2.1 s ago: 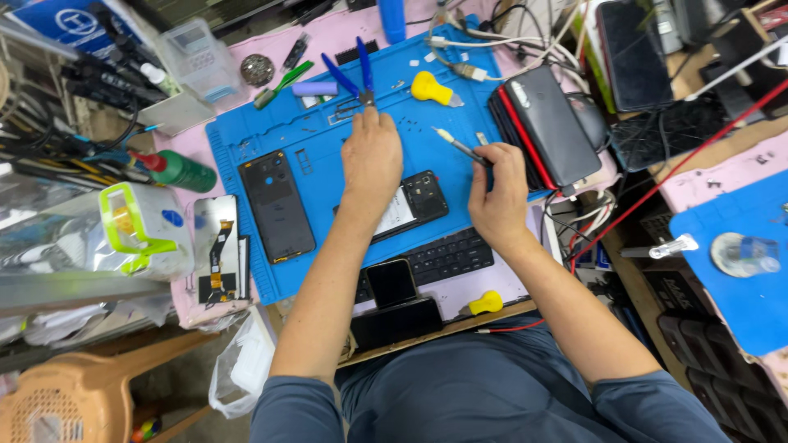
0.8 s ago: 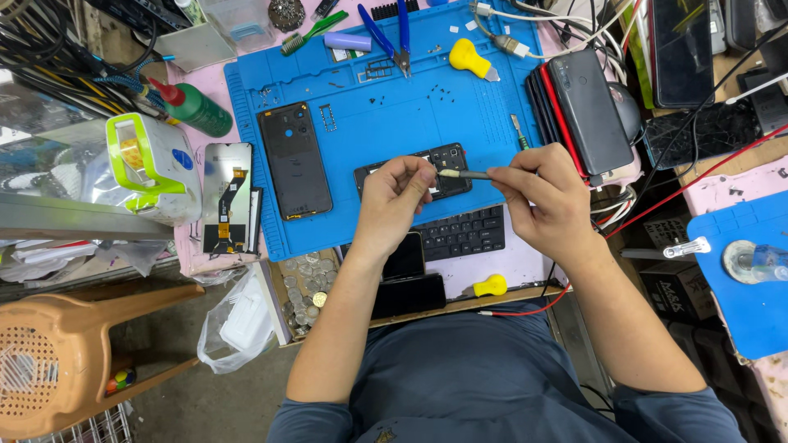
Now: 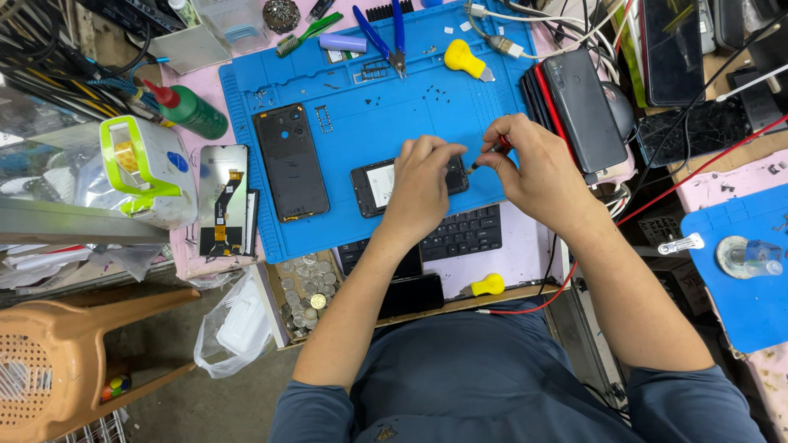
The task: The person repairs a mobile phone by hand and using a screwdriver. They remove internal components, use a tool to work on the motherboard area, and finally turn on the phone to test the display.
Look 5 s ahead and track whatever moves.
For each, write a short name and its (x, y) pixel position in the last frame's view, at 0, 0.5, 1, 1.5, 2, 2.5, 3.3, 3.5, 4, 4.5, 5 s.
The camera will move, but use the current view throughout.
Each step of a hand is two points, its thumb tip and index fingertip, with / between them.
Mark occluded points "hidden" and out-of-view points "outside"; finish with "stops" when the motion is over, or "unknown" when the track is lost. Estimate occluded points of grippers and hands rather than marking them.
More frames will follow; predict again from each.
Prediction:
slim precision screwdriver with red cap: (490, 153) (477, 160) (481, 153) (485, 146) (490, 138) (484, 146) (477, 158) (463, 163) (448, 166) hidden hidden
left hand: (443, 172)/(463, 152) (477, 173)/(471, 124) (423, 105)/(417, 100) (422, 99)/(413, 95) (424, 161)/(427, 161) (427, 157)/(434, 159) (438, 169)/(441, 170) (438, 179)/(447, 173) (426, 178)/(443, 174) (387, 148)/(391, 138) (435, 87)/(426, 82)
right hand: (480, 158)/(493, 138) (478, 170)/(485, 149) (472, 171)/(460, 153) (471, 168)/(466, 163) (489, 141)/(493, 128) (485, 149)/(490, 135) (479, 161)/(477, 147) (471, 166)/(465, 156) (453, 170)/(451, 162) (444, 163)/(449, 152) (439, 161)/(452, 149)

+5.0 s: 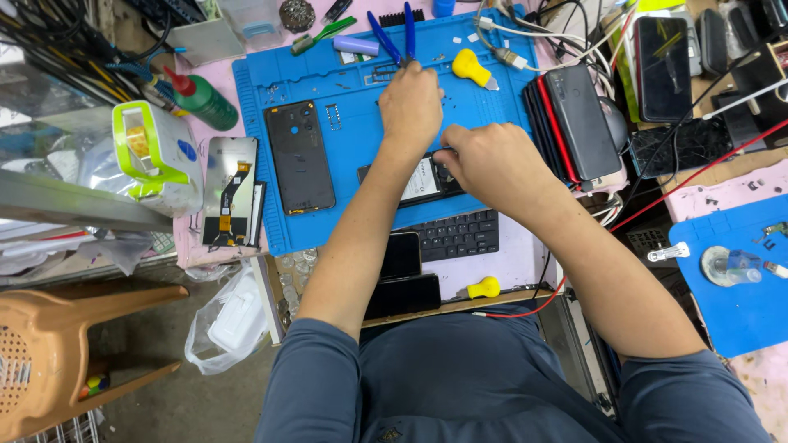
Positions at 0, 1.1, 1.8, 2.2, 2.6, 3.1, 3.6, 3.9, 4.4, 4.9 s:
slim precision screwdriver with red cap: hidden (476, 157) (482, 163) (475, 173) (461, 181) hidden hidden hidden hidden (487, 107)
left hand: (438, 95)/(430, 90) (418, 160)/(419, 159) (431, 173)/(434, 174) (437, 185)/(438, 181) (421, 184)/(444, 169) (444, 192)/(453, 171) (447, 185)/(441, 136) (456, 189)/(438, 138) (446, 187)/(445, 147) (393, 164)/(395, 151)
right hand: (444, 164)/(457, 153) (471, 153)/(472, 139) (485, 165)/(485, 150) (477, 179)/(475, 166) (464, 183)/(460, 171) (440, 180)/(448, 168) (448, 174)/(442, 163) (439, 177)/(442, 162) (442, 178)/(438, 171) (492, 113)/(490, 102)

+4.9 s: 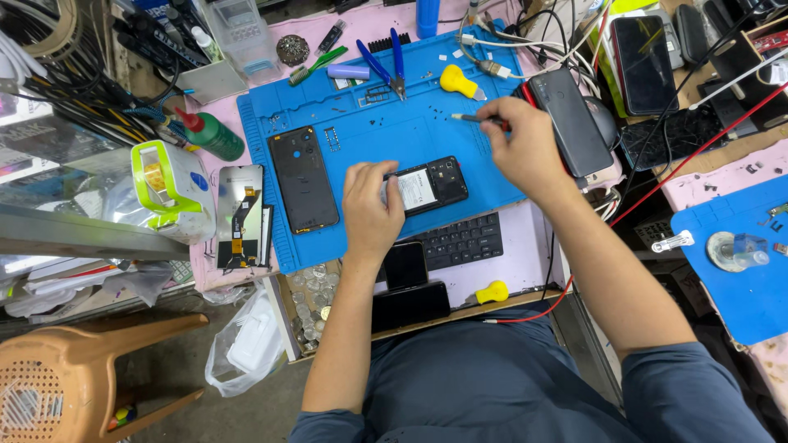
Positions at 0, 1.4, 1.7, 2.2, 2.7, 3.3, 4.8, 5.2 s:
slim precision screwdriver with red cap: (480, 119) (472, 146) (474, 146) (471, 144) (473, 149) (471, 150) (475, 154) (489, 151)
left hand: (394, 179)/(396, 166) (428, 151)/(430, 140) (424, 154)/(429, 142) (427, 155)/(429, 140) (426, 152)/(423, 149) (423, 152)/(423, 151) (454, 181)/(454, 170) (430, 207)/(419, 170)
right hand: (485, 125)/(483, 115) (486, 143)/(484, 131) (488, 142)/(485, 130) (482, 142)/(480, 132) (485, 148)/(482, 139) (479, 150)/(477, 141) (484, 162)/(481, 131) (487, 159)/(487, 122)

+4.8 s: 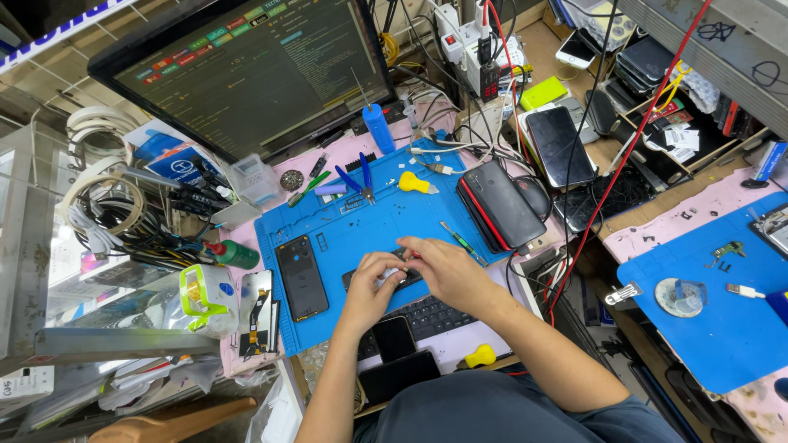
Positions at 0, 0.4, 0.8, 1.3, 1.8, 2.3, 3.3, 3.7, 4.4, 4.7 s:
slim precision screwdriver with red cap: (401, 258) (415, 254) (421, 267) (426, 271) (422, 276) hidden hidden hidden hidden hidden
blue cylindrical electric tool with metal rod: (378, 128) (378, 128) (378, 128) (378, 128) (378, 128) (378, 128) (379, 126) (349, 121) (218, 226) (213, 228)
left hand: (404, 275)/(403, 266) (384, 300)/(371, 270) (379, 311)/(363, 274) (382, 311)/(364, 279) (382, 312)/(365, 279) (382, 312)/(365, 280) (393, 145)/(354, 111) (364, 133)/(336, 114) (227, 223)/(200, 213) (220, 223)/(191, 217)
right hand: (412, 263)/(402, 241) (416, 260)/(408, 233) (421, 268)/(413, 239) (425, 272)/(416, 244) (419, 279)/(413, 256) (405, 284)/(397, 270) (417, 286)/(405, 278) (412, 284)/(402, 276) (412, 277)/(406, 270) (412, 277)/(408, 270)

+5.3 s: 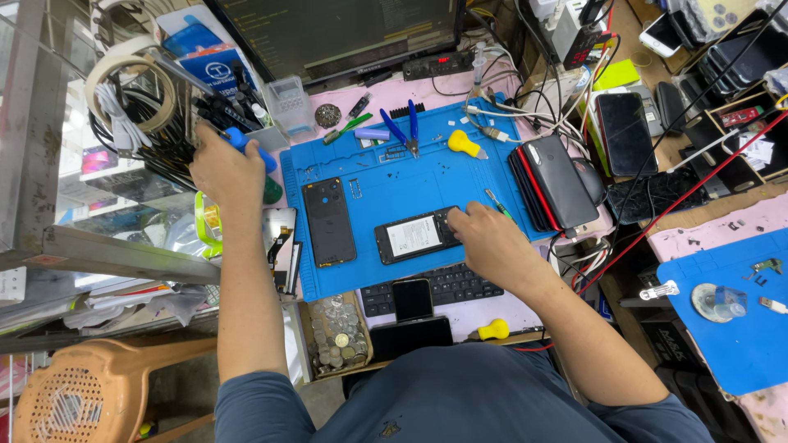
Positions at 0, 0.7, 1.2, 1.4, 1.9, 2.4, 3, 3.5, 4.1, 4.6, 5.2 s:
slim precision screwdriver with red cap: hidden (483, 185) (472, 188) (474, 188) (480, 194) (469, 209) (464, 215) (459, 214) (461, 189) (460, 195) (446, 195)
left hand: (253, 145)/(205, 126) (439, 375)/(441, 369) outside/(479, 424) outside (405, 215)/(418, 180) (418, 213)/(420, 194) (425, 219)/(421, 212) (424, 220)/(419, 218) (418, 220)/(419, 207) (414, 219)/(417, 211) (411, 217)/(415, 213)
right hand: (466, 234)/(459, 228) (486, 187)/(488, 181) (475, 189)/(479, 174) (479, 188)/(482, 175) (485, 192)/(491, 181) (480, 204)/(481, 193) (473, 208)/(473, 199) (464, 219)/(461, 202) (463, 192)/(458, 166) (447, 199)/(466, 191) (451, 193)/(436, 178)

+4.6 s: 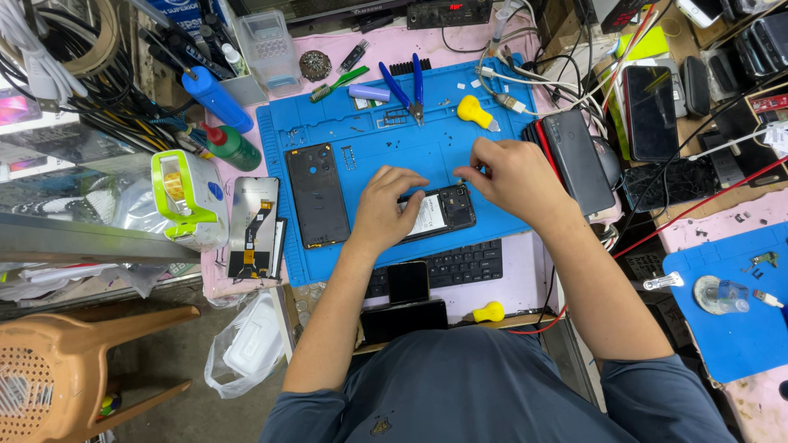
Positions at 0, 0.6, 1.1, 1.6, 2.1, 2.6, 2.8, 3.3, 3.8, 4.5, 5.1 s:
slim precision screwdriver with red cap: (475, 171) (464, 172) (470, 164) (477, 158) (483, 152) (474, 169) (466, 176) (457, 181) (448, 190) (459, 177) (454, 180)
left hand: (421, 195)/(424, 186) (417, 193)/(421, 189) (418, 193)/(422, 189) (417, 193)/(422, 190) (416, 194)/(421, 190) (421, 191)/(420, 170) (421, 190)/(421, 178) (419, 197)/(418, 193) (423, 199)/(420, 197) (406, 201)/(411, 194) (408, 199)/(414, 193)
right hand: (460, 175)/(482, 166) (469, 170)/(452, 152) (458, 167)/(462, 154) (465, 178)/(468, 174) (480, 154)/(485, 142) (478, 167)/(479, 154) (470, 174)/(471, 163) (464, 184)/(459, 162) (444, 196)/(442, 164) (456, 176)/(459, 160) (455, 180)/(454, 164)

